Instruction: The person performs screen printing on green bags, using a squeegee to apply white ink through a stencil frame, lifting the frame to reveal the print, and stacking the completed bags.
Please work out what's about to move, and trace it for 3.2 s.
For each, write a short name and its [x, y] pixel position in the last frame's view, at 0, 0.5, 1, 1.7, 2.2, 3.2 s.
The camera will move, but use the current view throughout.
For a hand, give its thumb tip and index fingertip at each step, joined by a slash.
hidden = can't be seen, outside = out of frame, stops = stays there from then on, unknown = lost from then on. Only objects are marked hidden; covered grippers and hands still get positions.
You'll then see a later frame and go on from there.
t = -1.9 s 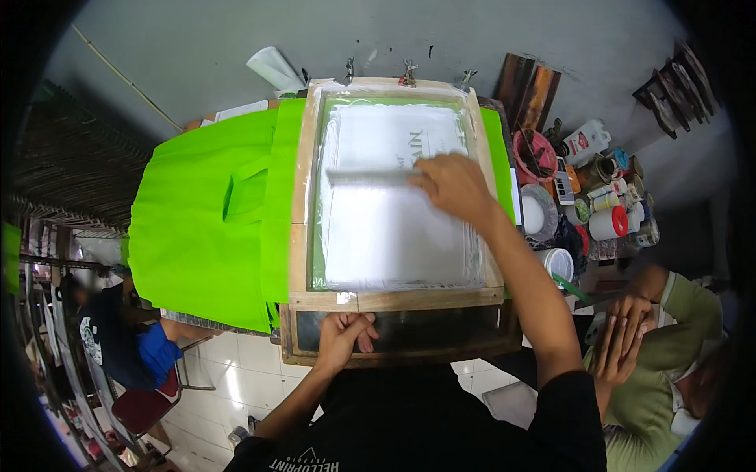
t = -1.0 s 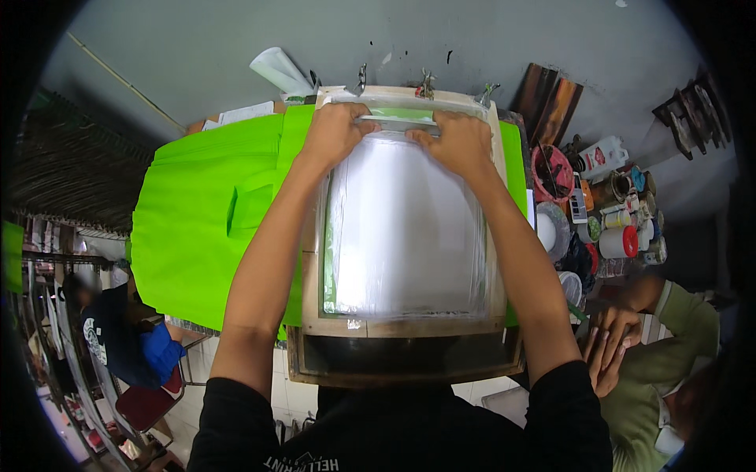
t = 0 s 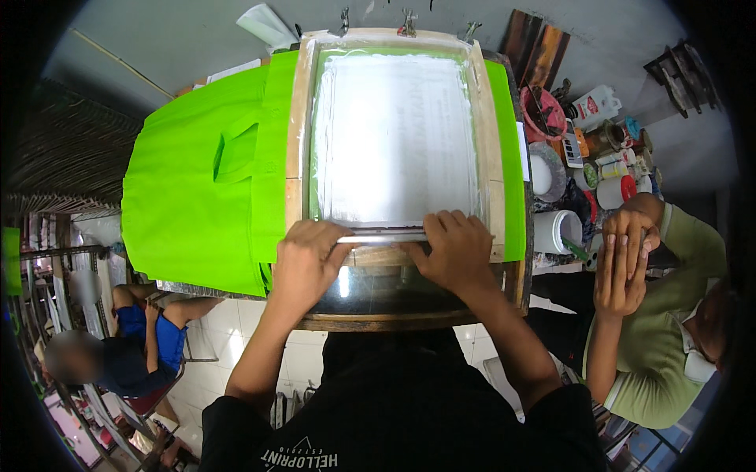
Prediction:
flat gray squeegee: [386, 237] [392, 236] outside hidden hidden hidden
wooden screen printing frame: [395, 144] [396, 140] [352, 49] outside outside outside
green fabric bag: [274, 159] [274, 159] [274, 159] [326, 161] [178, 213] [92, 397]
left hand: [348, 245]/[344, 233] [336, 263]/[271, 215] [238, 172]/[206, 162] [203, 189]/[205, 186] [106, 212]/[90, 209] [218, 193]/[225, 192]
right hand: [404, 244]/[432, 232] [431, 246]/[439, 232] outside unknown

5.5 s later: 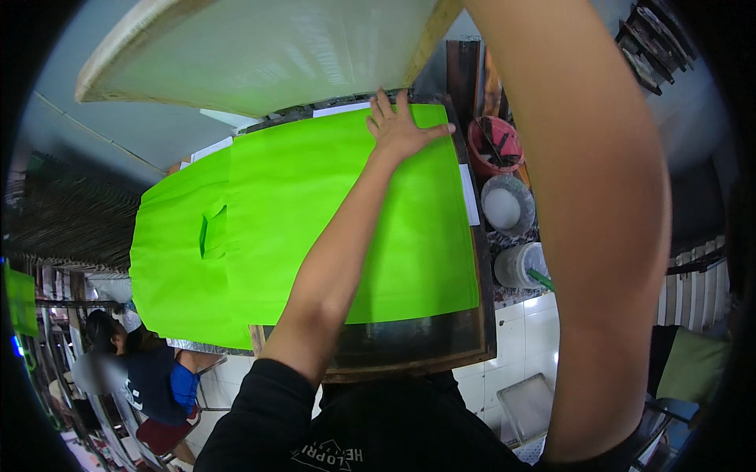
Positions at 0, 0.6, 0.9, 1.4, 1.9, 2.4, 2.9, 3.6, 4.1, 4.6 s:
flat gray squeegee: hidden [313, 221] [317, 133] [311, 118] [315, 221] [341, 275] [325, 249] [309, 113] [326, 138] [326, 202]
wooden screen printing frame: [278, 50] [341, 210] stops
green fabric bag: [343, 218] [240, 233] stops
left hand: [448, 132]/[402, 91] [313, 331]/[329, 326] [319, 331]/[339, 324] [297, 341]/[307, 352] [291, 337]/[304, 349] [293, 330]/[308, 341] [272, 333]/[291, 349] [282, 115]/[276, 101] [302, 149]/[294, 139] [301, 209]/[295, 199]
right hand: outside [349, 231]/[362, 215] [339, 142]/[347, 131] [315, 119]/[332, 102] [316, 225]/[337, 203] [354, 285]/[377, 276] [339, 255]/[356, 244] [327, 116]/[349, 102] [336, 146]/[373, 132] [339, 207]/[380, 193]

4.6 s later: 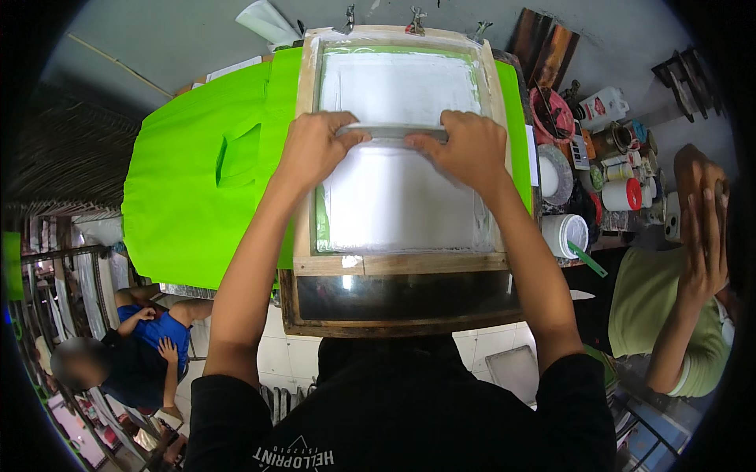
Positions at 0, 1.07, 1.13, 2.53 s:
flat gray squeegee: [393, 133] [403, 240] [404, 239] hidden
wooden screen printing frame: [402, 153] [404, 140] [404, 139] outside
green fabric bag: [278, 124] [278, 124] [278, 124] [259, 187]
left hand: [364, 136]/[353, 125] [334, 272]/[250, 225] [331, 272]/[222, 221] [140, 228]/[143, 224]
right hand: [409, 141]/[450, 135] [443, 258]/[455, 241] [456, 250]/[469, 231] unknown

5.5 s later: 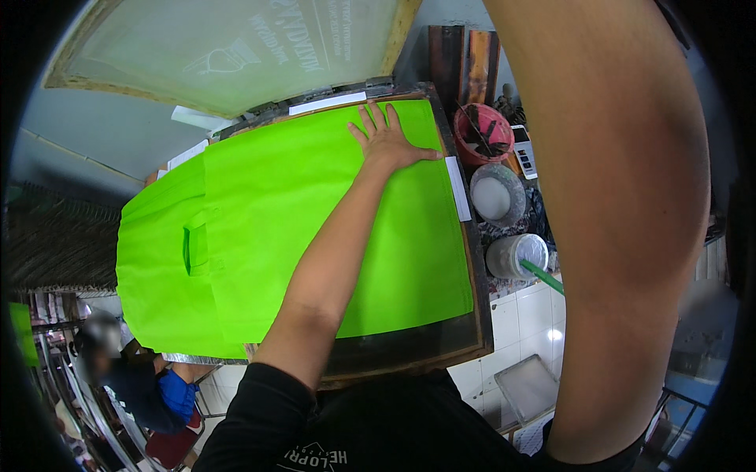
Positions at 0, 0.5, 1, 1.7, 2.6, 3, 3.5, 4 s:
flat gray squeegee: hidden hidden hidden [322, 280] [299, 198] [292, 108] [296, 118] [303, 183]
wooden screen printing frame: hidden hidden [233, 53] [326, 210] stops
green fabric bag: [331, 224] [332, 224] [328, 218] [224, 241] stops
left hand: [437, 161]/[390, 106] [437, 157]/[385, 104] [428, 135]/[374, 91] [333, 334]/[342, 342] [332, 336]/[340, 355] [313, 345]/[339, 346] [276, 129]/[267, 122] [280, 192]/[268, 185]

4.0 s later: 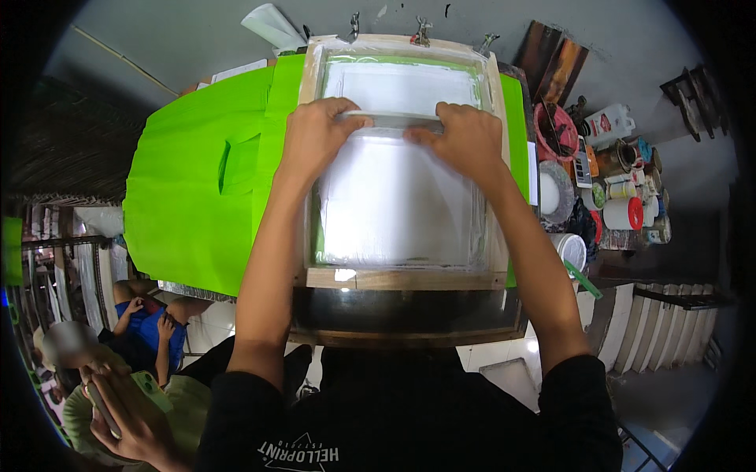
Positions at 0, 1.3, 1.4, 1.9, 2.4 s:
flat gray squeegee: [393, 122] [401, 154] [425, 11] hidden hidden
wooden screen printing frame: [402, 165] [397, 123] [365, 97] outside outside
green fabric bag: [278, 124] [278, 124] [278, 124] [333, 174] [199, 199]
left hand: [369, 123]/[351, 113] [281, 245]/[159, 188] [248, 200]/[190, 169] [202, 201]/[196, 190] [174, 209]/[156, 197]
right hand: [411, 136]/[446, 125] [513, 192]/[538, 166] [550, 83]/[576, 64] unknown

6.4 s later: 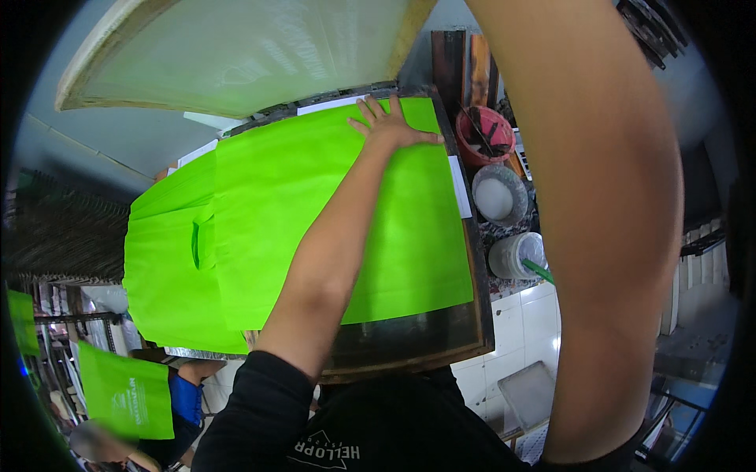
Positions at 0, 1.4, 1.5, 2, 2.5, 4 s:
flat gray squeegee: hidden [309, 271] [305, 234] [304, 109] [304, 116] [336, 297]
green fabric bag: [337, 215] [230, 236] stops
left hand: [440, 142]/[388, 92] [344, 330]/[347, 343] [343, 333]/[346, 346] [322, 339]/[345, 332] [276, 122]/[268, 108] [304, 327]/[260, 289]

